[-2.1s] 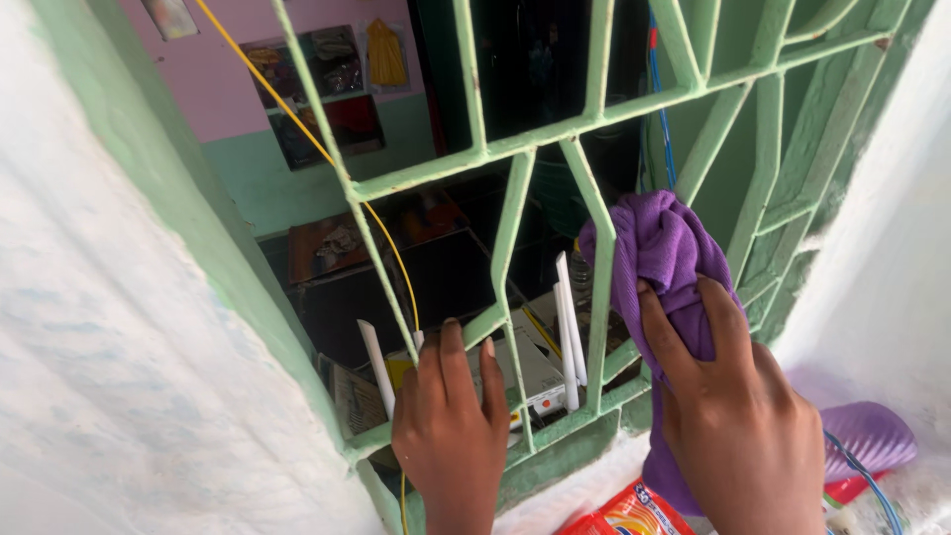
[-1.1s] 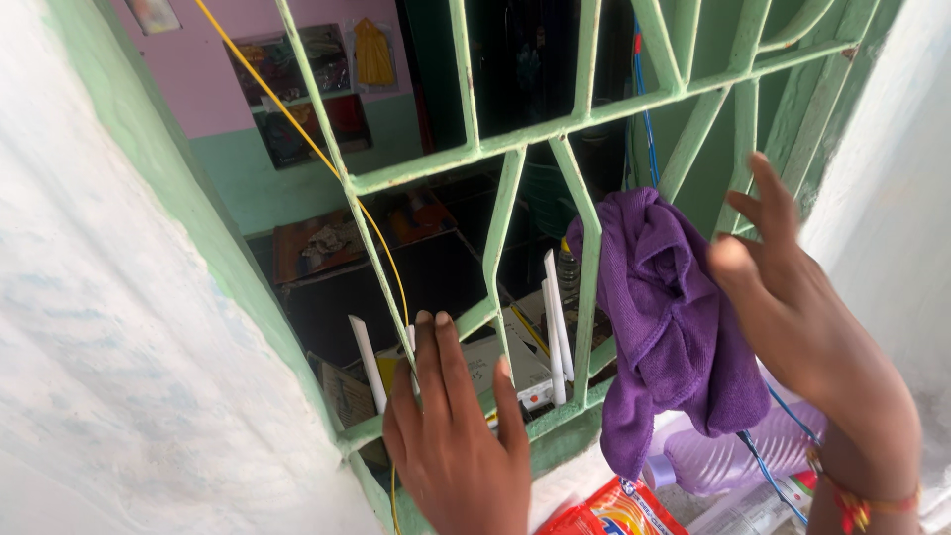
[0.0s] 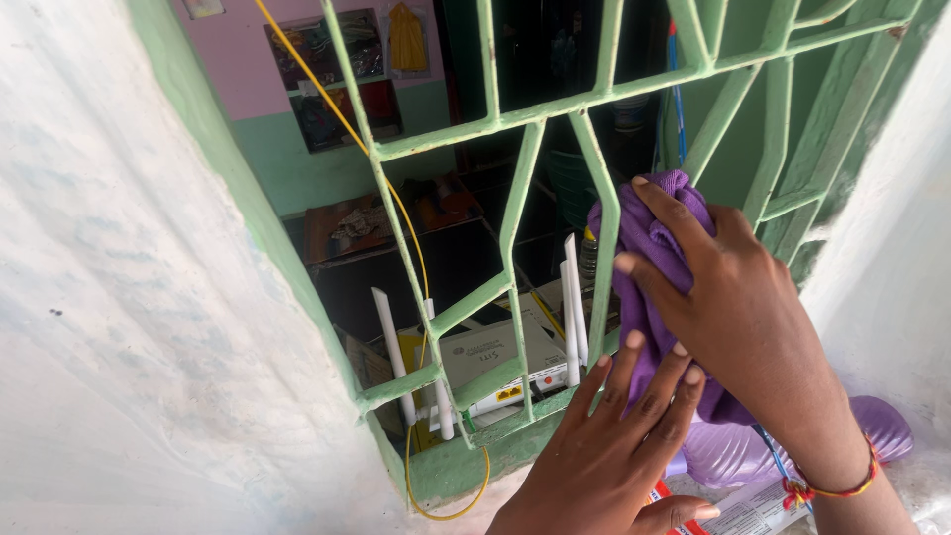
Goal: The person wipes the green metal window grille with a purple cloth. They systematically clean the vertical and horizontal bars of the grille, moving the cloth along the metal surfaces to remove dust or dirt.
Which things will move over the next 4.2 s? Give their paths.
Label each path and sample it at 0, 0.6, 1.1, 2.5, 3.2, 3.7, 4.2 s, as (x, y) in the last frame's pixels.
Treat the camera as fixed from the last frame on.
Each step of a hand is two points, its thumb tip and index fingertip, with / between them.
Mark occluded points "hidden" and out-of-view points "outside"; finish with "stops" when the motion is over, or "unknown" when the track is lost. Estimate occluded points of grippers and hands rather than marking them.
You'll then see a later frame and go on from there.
purple cloth: (657, 275) (651, 269) (644, 280) (667, 318) (663, 316) (660, 315) (652, 313)
left hand: (708, 511)/(689, 382) (617, 360)/(586, 317) (650, 371)/(646, 340) outside/(673, 506) (646, 484)/(598, 370) (646, 486)/(599, 370) (637, 476)/(572, 347)
right hand: (623, 271)/(646, 188) (592, 305)/(653, 179) (582, 311)/(644, 185) (653, 335)/(700, 270) (663, 350)/(682, 270) (665, 343)/(681, 260) (659, 333)/(677, 259)

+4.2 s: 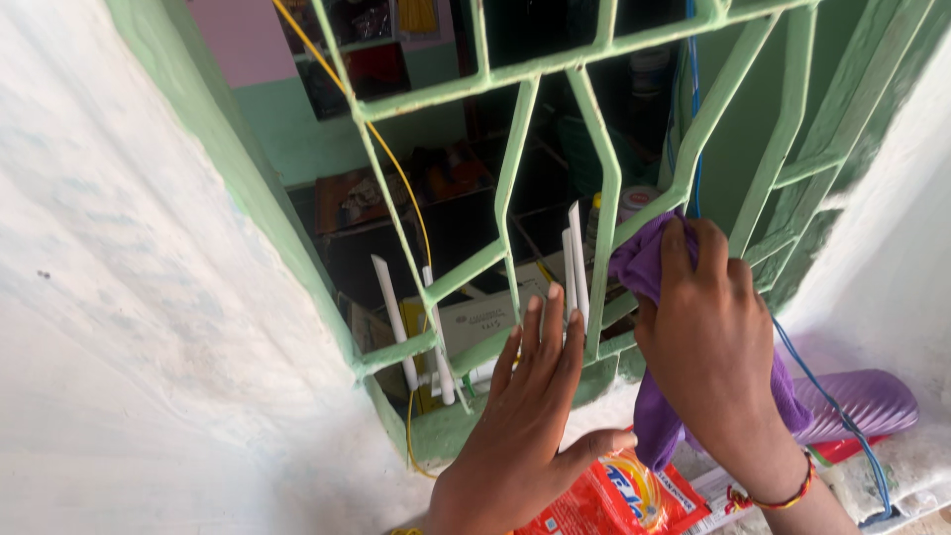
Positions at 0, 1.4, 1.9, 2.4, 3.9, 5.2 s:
purple cloth: (654, 282) (643, 311) (657, 298) (629, 306) (636, 314) (674, 288)
left hand: (632, 441)/(571, 316) (587, 349)/(520, 261) (536, 338)/(476, 269) (552, 323)/(496, 262) (547, 327)/(485, 257) (498, 344)/(514, 272)
right hand: (660, 302)/(681, 227) (623, 335)/(658, 252) (633, 311)/(670, 231) (610, 298)/(638, 223) (613, 326)/(638, 244) (649, 301)/(704, 217)

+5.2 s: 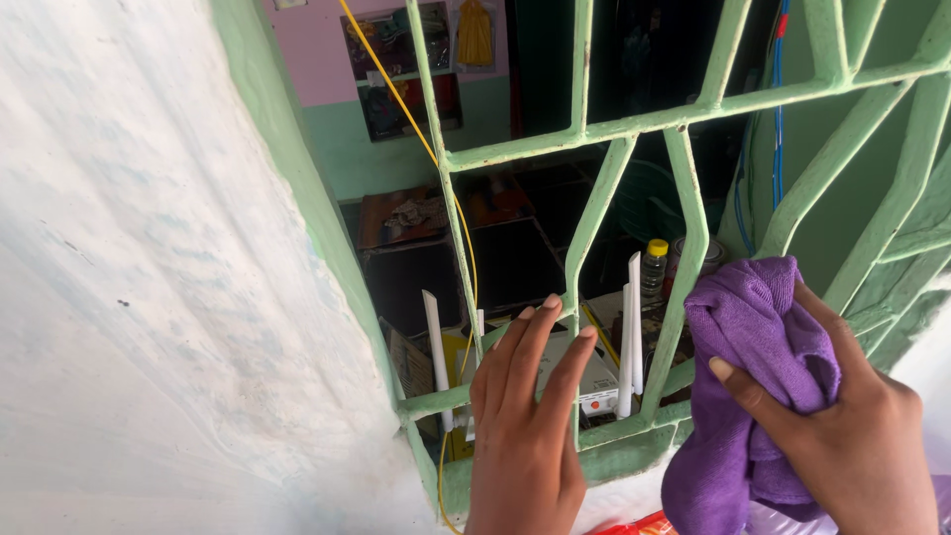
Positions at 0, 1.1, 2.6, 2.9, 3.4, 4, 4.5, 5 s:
purple cloth: (755, 364) (767, 375) (696, 374) (676, 376) (659, 381) (605, 430) (590, 440) (592, 459)
left hand: (555, 404)/(585, 331) (576, 358)/(548, 315) (595, 363)/(554, 317) (590, 363)/(550, 316) (592, 396)/(570, 323) (624, 463)/(591, 354) (617, 428)/(582, 400) (581, 411)/(567, 401)
right hand: (724, 374)/(796, 289) (729, 383)/(801, 311) (667, 402)/(743, 305) (648, 394)/(724, 310) (636, 418)/(687, 323) (646, 485)/(644, 397) (603, 486)/(612, 403) (607, 506)/(615, 389)

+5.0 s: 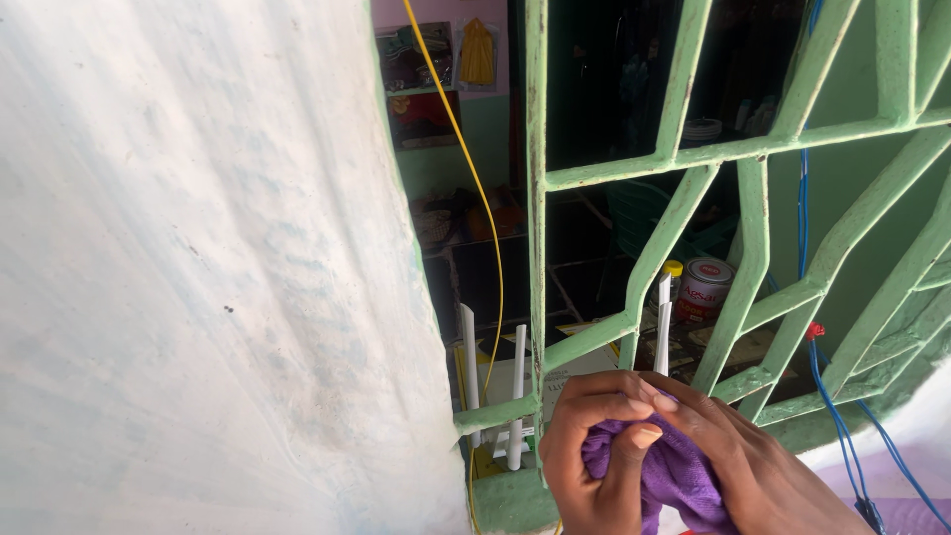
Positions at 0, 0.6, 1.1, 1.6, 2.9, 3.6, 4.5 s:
purple cloth: (661, 468) (696, 471) (692, 478) (677, 466) (713, 335) (767, 349) (714, 340)
left hand: (658, 420)/(642, 410) (696, 435)/(703, 417) (692, 484)/(714, 439) (681, 441)/(673, 395) (740, 396)/(653, 325) (752, 452)/(712, 350) (730, 418)/(688, 340)
right hand: (670, 515)/(673, 398) (761, 484)/(715, 376) (693, 519)/(682, 392) (647, 494)/(687, 399) (656, 398)/(734, 300) (734, 394)/(806, 313) (704, 394)/(764, 300)

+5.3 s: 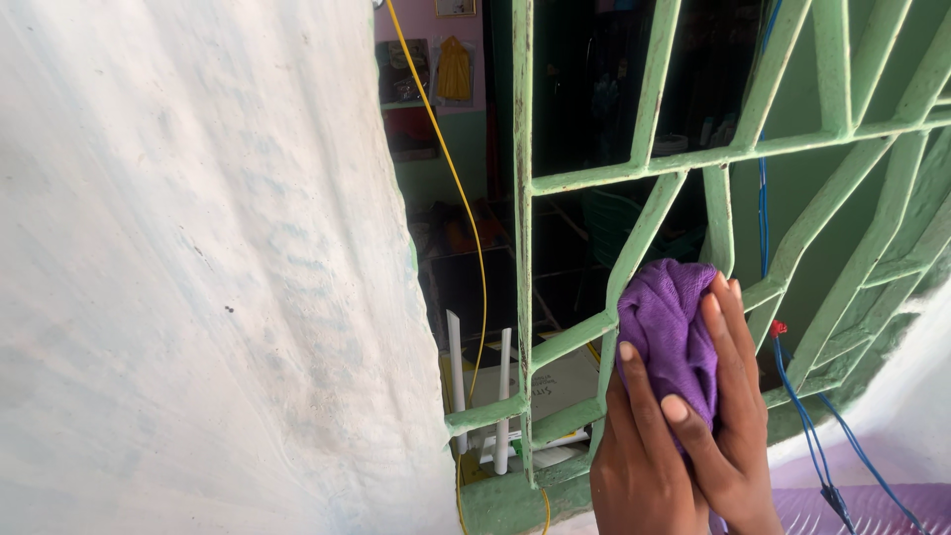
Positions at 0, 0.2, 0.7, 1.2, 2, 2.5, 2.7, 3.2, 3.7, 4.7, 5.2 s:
purple cloth: (669, 339) (667, 346) (663, 335) (699, 338) (656, 347) (674, 339) (673, 335) (667, 339) (693, 357) (680, 345) (749, 373)
left hand: (693, 405)/(620, 346) (702, 421)/(624, 366) (681, 405)/(633, 340) (696, 405)/(693, 350) (673, 412)/(629, 360) (690, 406)/(649, 353) (693, 413)/(657, 352) (680, 416)/(651, 352) (736, 459)/(678, 355) (728, 438)/(713, 383) (798, 458)/(791, 417)
right hand: (668, 396)/(712, 300) (679, 413)/(701, 322) (670, 380)/(685, 306) (705, 394)/(794, 338) (666, 387)/(680, 317) (690, 382)/(708, 314) (682, 371)/(711, 308) (670, 371)/(707, 313) (718, 406)/(719, 298) (717, 399)/(719, 326) (801, 417)/(796, 357)

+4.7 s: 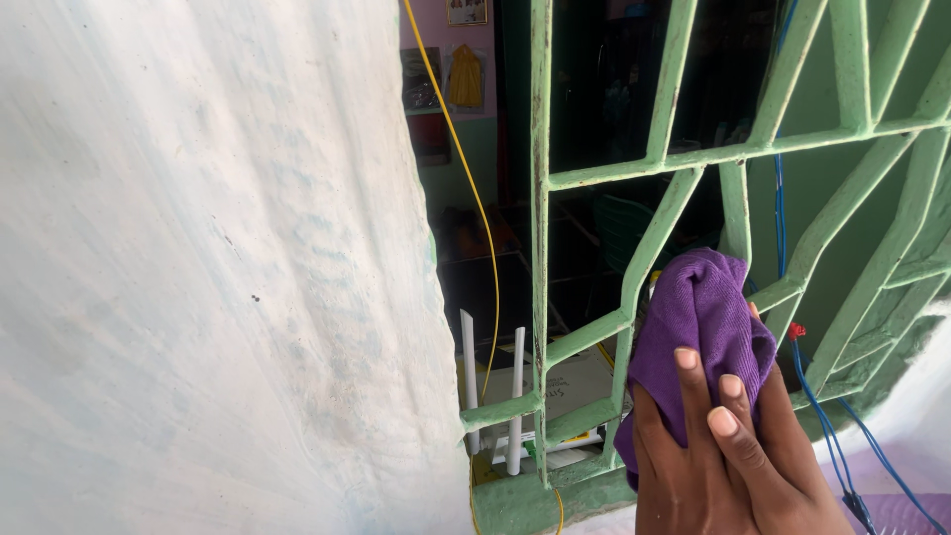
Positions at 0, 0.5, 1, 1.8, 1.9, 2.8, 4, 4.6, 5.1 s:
purple cloth: (698, 339) (770, 368) (809, 385) (681, 404) (673, 413) (630, 429) (575, 455) (755, 262) (732, 249)
left hand: (747, 434)/(733, 377) (820, 455)/(813, 413) (811, 509)/(788, 465) (697, 452)/(643, 326) (703, 464)/(649, 330) (681, 444)/(617, 359) (628, 478)/(544, 378) (620, 364)/(583, 298) (611, 385)/(594, 311)
right hand: (737, 394)/(739, 321) (823, 414)/(818, 353) (873, 389)/(864, 363) (687, 448)/(674, 377) (683, 463)/(669, 395) (650, 504)/(664, 372) (582, 507)/(622, 378) (728, 345)/(716, 257) (741, 295)/(729, 263)

